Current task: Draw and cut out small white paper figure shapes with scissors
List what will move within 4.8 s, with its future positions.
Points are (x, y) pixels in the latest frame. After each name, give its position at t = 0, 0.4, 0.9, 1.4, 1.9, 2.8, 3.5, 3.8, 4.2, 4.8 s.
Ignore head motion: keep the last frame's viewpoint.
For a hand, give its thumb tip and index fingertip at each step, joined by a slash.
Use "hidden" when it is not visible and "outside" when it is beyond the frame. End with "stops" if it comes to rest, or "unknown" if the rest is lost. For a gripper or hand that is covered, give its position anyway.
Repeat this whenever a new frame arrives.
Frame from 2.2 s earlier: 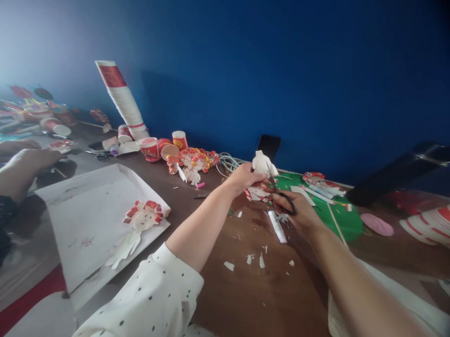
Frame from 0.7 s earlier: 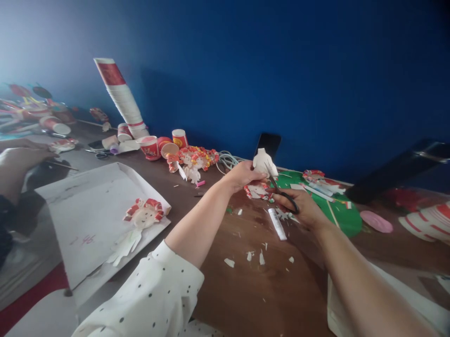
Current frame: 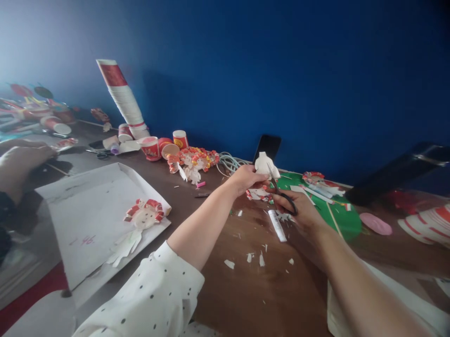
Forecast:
right hand: (271, 195)/(266, 193) (272, 195)/(268, 198) (271, 196)/(266, 193) (271, 194)/(266, 192) (272, 193)/(269, 196) (272, 193)/(275, 204) (271, 193)/(268, 194) (272, 194)/(267, 193) (272, 193)/(276, 205) (272, 192)/(278, 205)

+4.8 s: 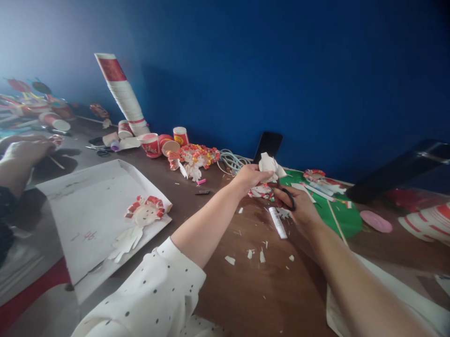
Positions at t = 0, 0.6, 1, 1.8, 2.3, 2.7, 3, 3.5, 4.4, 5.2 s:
white paper figure cutout: (271, 167) (271, 168) (272, 168) (272, 169) (272, 171) (274, 171) (279, 173) (282, 173) (287, 173) (287, 173)

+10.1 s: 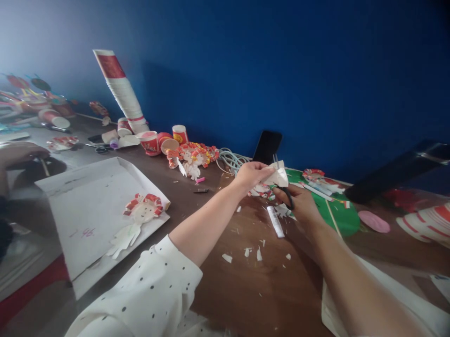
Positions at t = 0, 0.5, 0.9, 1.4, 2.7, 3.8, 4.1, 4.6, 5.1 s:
white paper figure cutout: (278, 174) (277, 175) (276, 175) (277, 174) (277, 175) (271, 180) (276, 171) (272, 164) (271, 163)
black-handled scissors: (283, 190) (282, 190) (282, 191) (282, 190) (281, 189) (293, 183) (298, 182) (288, 184) (283, 185)
left hand: (275, 169)/(270, 173) (275, 169)/(270, 173) (274, 168)/(270, 173) (275, 168)/(270, 173) (274, 169)/(270, 172) (273, 180)/(272, 174) (280, 180)/(276, 177) (274, 173)/(272, 173) (271, 171)/(271, 173)
right hand: (271, 190)/(279, 200) (271, 188)/(281, 201) (271, 188)/(282, 201) (270, 189)/(281, 200) (270, 188)/(279, 201) (278, 184)/(281, 175) (282, 181)/(288, 175) (277, 182)/(276, 176) (274, 185)/(270, 179)

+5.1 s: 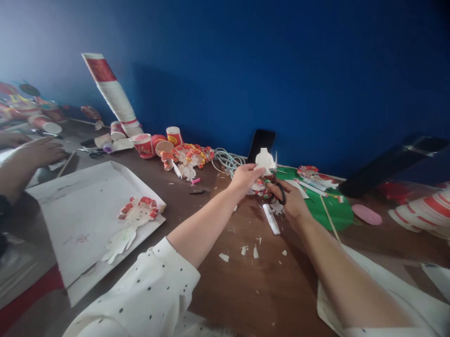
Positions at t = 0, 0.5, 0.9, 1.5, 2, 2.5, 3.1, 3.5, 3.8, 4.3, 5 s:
right hand: (267, 183)/(265, 177) (266, 184)/(264, 177) (266, 184)/(263, 180) (266, 184)/(264, 178) (266, 184)/(264, 179) (267, 183)/(264, 178) (267, 183)/(265, 177) (266, 184)/(264, 178) (267, 183)/(264, 181) (266, 184)/(267, 191) (265, 184)/(263, 180)

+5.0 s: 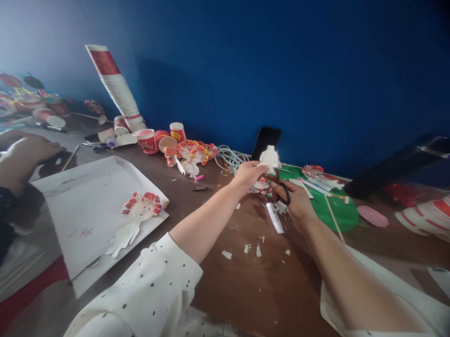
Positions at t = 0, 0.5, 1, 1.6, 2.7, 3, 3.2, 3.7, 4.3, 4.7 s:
right hand: (270, 182)/(267, 178) (270, 182)/(267, 181) (270, 182)/(268, 184) (270, 183)/(268, 180) (270, 182)/(267, 181) (270, 183)/(267, 180) (270, 182)/(268, 179) (269, 183)/(267, 181) (272, 181)/(277, 194) (269, 184)/(273, 195)

